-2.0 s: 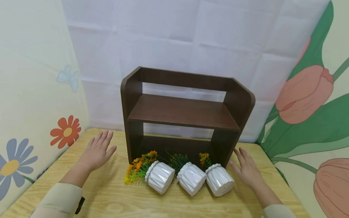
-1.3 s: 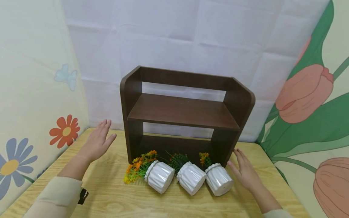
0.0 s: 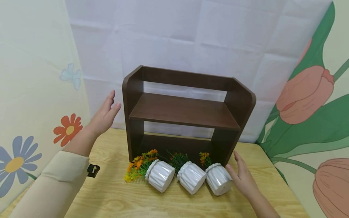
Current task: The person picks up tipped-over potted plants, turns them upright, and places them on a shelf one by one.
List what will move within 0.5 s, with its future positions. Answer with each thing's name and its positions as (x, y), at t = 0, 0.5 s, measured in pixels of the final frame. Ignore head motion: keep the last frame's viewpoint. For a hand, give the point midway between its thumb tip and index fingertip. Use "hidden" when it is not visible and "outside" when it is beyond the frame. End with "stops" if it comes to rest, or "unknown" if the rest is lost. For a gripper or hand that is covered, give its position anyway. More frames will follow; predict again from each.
left hand: (111, 97) (112, 85)

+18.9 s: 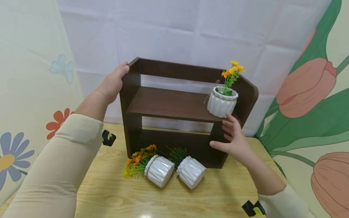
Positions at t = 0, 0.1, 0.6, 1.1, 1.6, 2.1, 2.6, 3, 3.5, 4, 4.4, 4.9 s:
right hand: (214, 127) (213, 129) (204, 140) (196, 150) (190, 156) (184, 159) (180, 163) (180, 165) (180, 167) (180, 166) (183, 165) (186, 166)

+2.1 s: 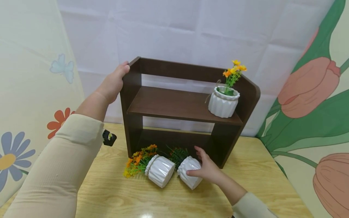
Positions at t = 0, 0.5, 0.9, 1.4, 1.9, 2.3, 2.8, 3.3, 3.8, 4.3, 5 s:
right hand: (185, 159) (181, 163) (181, 165) (181, 167) (181, 166) (184, 165) (187, 166) (189, 167) (190, 167) (190, 167) (192, 170)

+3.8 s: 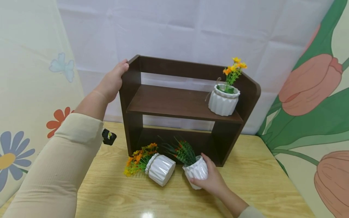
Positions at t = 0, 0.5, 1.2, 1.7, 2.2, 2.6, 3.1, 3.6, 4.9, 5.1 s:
white pot with green grass and red flowers: (195, 169) (194, 168) (196, 169) (199, 172) (202, 173) stops
right hand: (190, 166) (190, 166) (192, 169) (195, 172) (197, 174) stops

